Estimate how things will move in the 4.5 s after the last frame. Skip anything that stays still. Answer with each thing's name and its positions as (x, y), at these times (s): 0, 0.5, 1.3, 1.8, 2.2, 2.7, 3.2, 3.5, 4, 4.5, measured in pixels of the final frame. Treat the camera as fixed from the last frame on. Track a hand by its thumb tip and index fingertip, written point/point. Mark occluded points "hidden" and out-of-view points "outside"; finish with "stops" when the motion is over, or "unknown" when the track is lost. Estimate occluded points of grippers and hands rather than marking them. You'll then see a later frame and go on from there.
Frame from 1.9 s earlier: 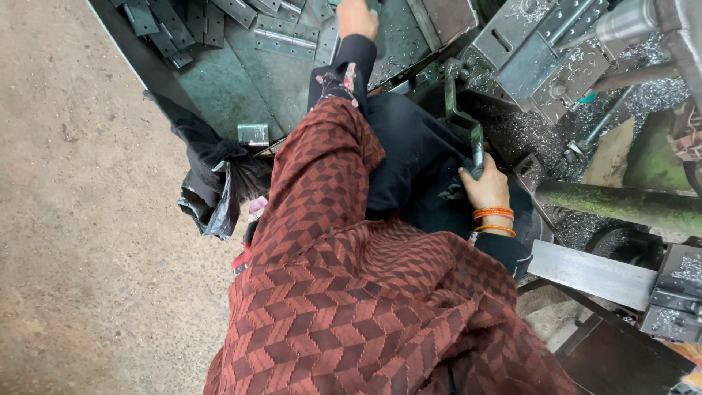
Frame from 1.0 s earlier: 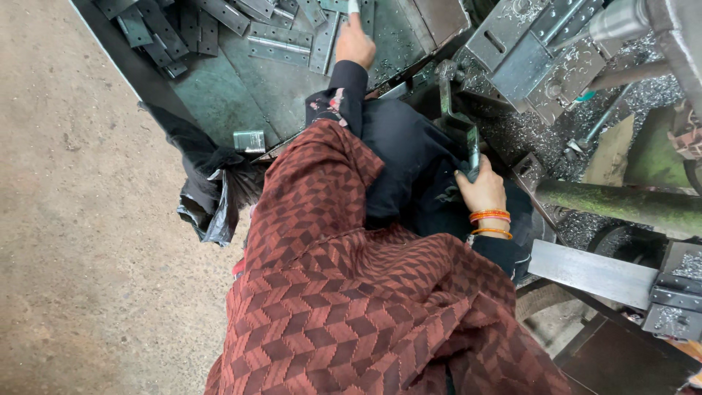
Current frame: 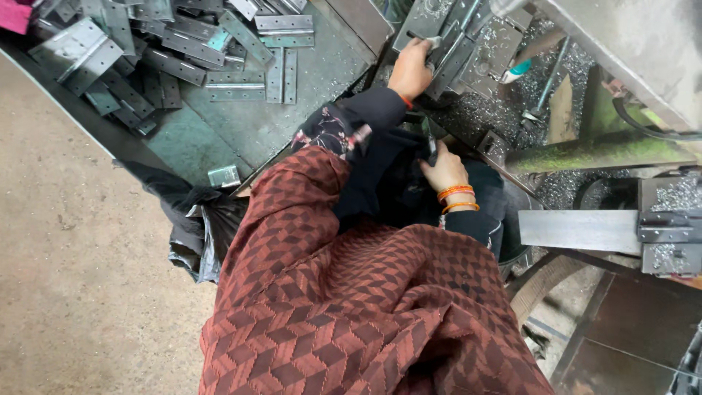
bent metal lever handle: (429, 136) (435, 128) (429, 137) (413, 146) (433, 135) (419, 140) (412, 149) (412, 147) (431, 134) (431, 132)
steel butt hinge: (452, 57) (458, 50) (458, 43) (449, 41) (469, 42) (460, 34) (462, 37) (463, 35) (454, 53) (455, 52)
left hand: (427, 63)/(434, 38) (434, 80)/(437, 65) (439, 71)/(439, 61) (437, 63)/(439, 53) (451, 49)/(452, 42) (445, 59)/(444, 49) (444, 48)/(445, 41) (447, 49)/(445, 41) (435, 85)/(428, 73) (434, 74)/(438, 61)
right hand: (420, 161)/(440, 141) (426, 152)/(446, 132) (421, 164)/(439, 145) (404, 174)/(422, 155) (424, 157)/(444, 135) (408, 167)/(428, 147) (402, 175)/(422, 153) (401, 178)/(421, 157) (422, 157)/(440, 138) (422, 152)/(439, 138)

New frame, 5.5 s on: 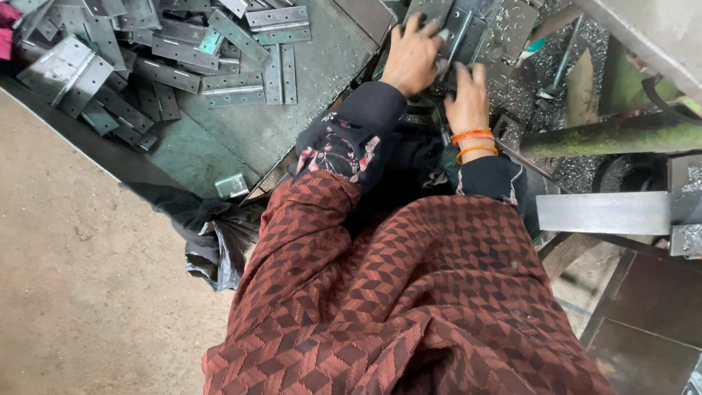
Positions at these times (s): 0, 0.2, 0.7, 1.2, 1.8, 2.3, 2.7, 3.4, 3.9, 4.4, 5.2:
bent metal lever handle: (444, 129) (444, 129) (429, 142) (433, 132) (434, 127) (421, 136) (435, 131) (424, 126) (425, 124) (426, 123) (431, 126)
steel butt hinge: (458, 42) (461, 38) (466, 30) (458, 27) (460, 20) (458, 23) (462, 18) hidden hidden hidden hidden
steel butt hinge: (281, 74) (281, 74) (281, 74) (281, 74) (281, 74) (281, 74) (281, 74) (281, 74) (278, 71) (306, 87) (453, 38)
left hand: (442, 67)/(442, 38) (432, 79)/(442, 52) (440, 66)/(449, 39) (442, 51)/(438, 43) (442, 44)/(444, 33) (448, 41)/(445, 35) (444, 39)/(443, 30) (337, 43)/(321, 40) (278, 91)/(277, 87) (293, 102)/(277, 72) (436, 40)/(432, 18)
right hand: (453, 97)/(457, 66) (450, 113)/(463, 81) (417, 167)/(432, 151) (424, 160)/(443, 138) (425, 158)/(444, 135) (410, 166)/(429, 145) (428, 156)/(447, 133) (423, 158)/(438, 141) (420, 157)/(438, 138) (421, 157)/(439, 135) (423, 156)/(443, 132)

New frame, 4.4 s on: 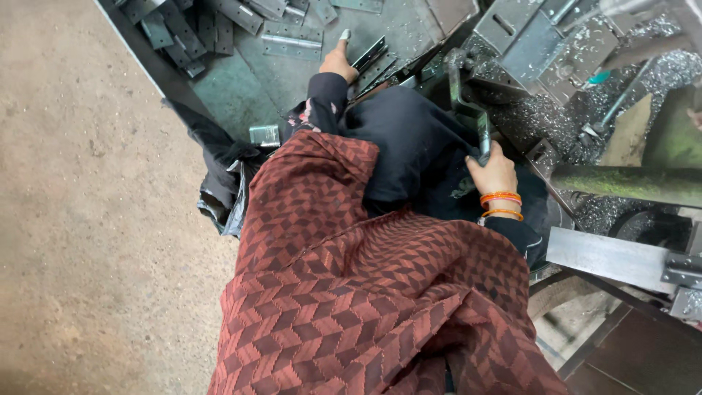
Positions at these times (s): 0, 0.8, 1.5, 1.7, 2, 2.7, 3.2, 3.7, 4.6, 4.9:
bent metal lever handle: (483, 125) (493, 129) (497, 129) (477, 138) (478, 138) (491, 131) (477, 139) (491, 133) (488, 136) (483, 139)
steel butt hinge: (369, 59) (538, 45) (548, 44) (543, 45) (541, 43) (552, 43) (550, 39) (555, 33) (553, 28) (549, 34)
left hand: (351, 71)/(345, 36) (522, 43)/(525, 20) (506, 66)/(526, 51) (502, 67)/(521, 50) (511, 64)/(518, 51) (522, 61)/(522, 53) (528, 59)/(526, 55) (531, 51)/(532, 47) (528, 48)/(528, 37) (542, 39)/(538, 31)
right hand: (468, 157)/(491, 141) (469, 157)/(495, 139) (474, 158)/(499, 140) (451, 168)/(478, 149) (455, 164)/(482, 146) (467, 161)/(492, 143) (456, 164)/(482, 147) (475, 158)/(497, 144) (469, 163)/(494, 145) (454, 166)/(480, 152)

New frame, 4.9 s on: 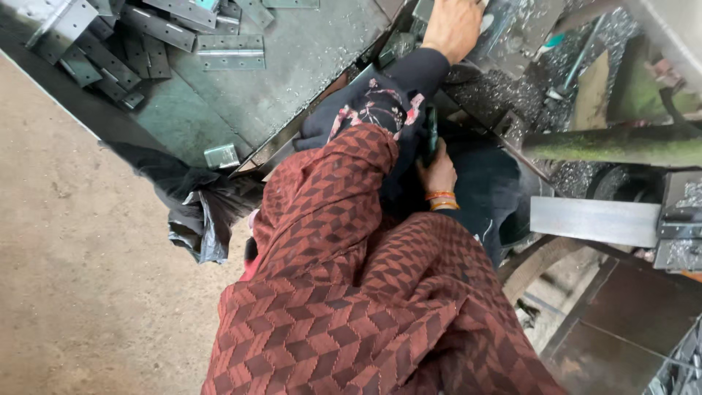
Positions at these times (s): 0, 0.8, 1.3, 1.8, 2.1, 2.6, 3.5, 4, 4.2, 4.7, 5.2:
bent metal lever handle: (432, 127) (444, 118) (442, 116) (441, 128) (441, 128) (441, 128) (435, 123) (442, 116) (426, 125) (437, 120) (420, 125)
steel butt hinge: (477, 12) (469, 31) (482, 22) (506, 62) (469, 48) (479, 18) (475, 19) (470, 22) (471, 16) (473, 16) (468, 7)
left hand: (472, 17)/(467, 10) (437, 70)/(439, 53) (455, 50)/(466, 31) (476, 45)/(487, 22) (444, 27)/outside (445, 53)/(458, 38) (448, 51)/(449, 39) (449, 53)/(451, 37) (447, 52)/(447, 42) (451, 47)/(452, 38) (449, 38)/(451, 29)
right hand: (413, 156)/(435, 138) (430, 141)/(450, 121) (432, 138)/(447, 125) (503, 84)/(515, 79) (475, 90)/(481, 72) (443, 132)/(466, 109) (423, 150)/(442, 130) (432, 140)/(450, 123) (414, 151)/(435, 130) (429, 146)/(449, 128) (411, 154)/(430, 135)

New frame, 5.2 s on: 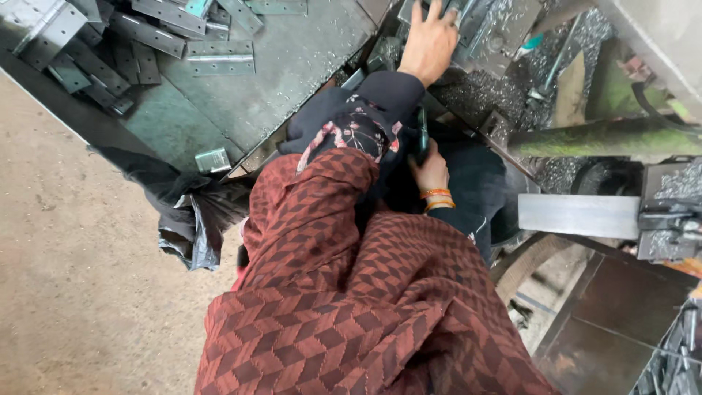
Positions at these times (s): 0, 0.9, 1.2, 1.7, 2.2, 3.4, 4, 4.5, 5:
bent metal lever handle: (422, 128) (427, 127) (433, 129) (416, 139) (404, 128) (435, 122) (443, 122) (437, 131) (443, 122)
steel butt hinge: (469, 13) (479, 7) (485, 6) hidden hidden hidden hidden hidden hidden
steel butt hinge: (220, 58) (220, 58) (220, 58) (220, 58) (242, 61) outside (473, 36) (480, 28) (476, 22)
left hand: (451, 43)/(453, 35) (462, 42)/(456, 28) (465, 32)/(464, 14) (421, 12)/outside (231, 69)/(228, 58) (357, 9)/outside (447, 75)/(451, 43) (449, 52)/(459, 39) (453, 50)/(455, 31)
right hand: (413, 158)/(432, 138) (416, 153)/(436, 133) (425, 157)/(444, 136) (411, 161)/(430, 139) (412, 154)/(430, 135) (422, 151)/(442, 130) (426, 151)/(447, 129) (422, 161)/(444, 137) (429, 151)/(448, 133)

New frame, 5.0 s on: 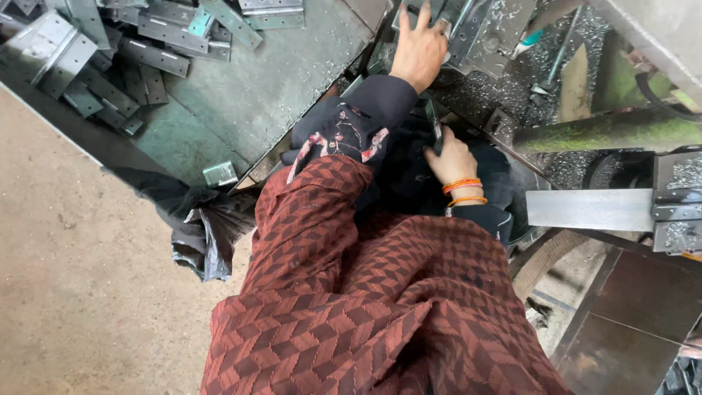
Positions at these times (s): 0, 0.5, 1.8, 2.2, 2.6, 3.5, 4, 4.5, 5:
bent metal lever handle: (435, 122) (422, 131) (420, 134) (427, 128) (419, 135) (433, 124) stops
steel butt hinge: (462, 22) (459, 20) (463, 11) (467, 8) (469, 9) (453, 33) (454, 48) (462, 51) (453, 31)
left hand: (441, 52)/(442, 32) (444, 45)/(446, 30) (449, 29)/(446, 18) (454, 24)/(448, 12) (450, 26)/(446, 16) (425, 72)/(430, 53) (434, 47)/(436, 29) (423, 27)/(427, 2) (430, 68)/(435, 42)
right hand: (427, 151)/(444, 132) (414, 163)/(432, 141) (412, 162)/(432, 136) (421, 155)/(440, 129) (407, 167)/(426, 145) (424, 145)/(443, 123) (445, 118)/(463, 96) (478, 87)/(487, 74) (437, 118)/(454, 92)

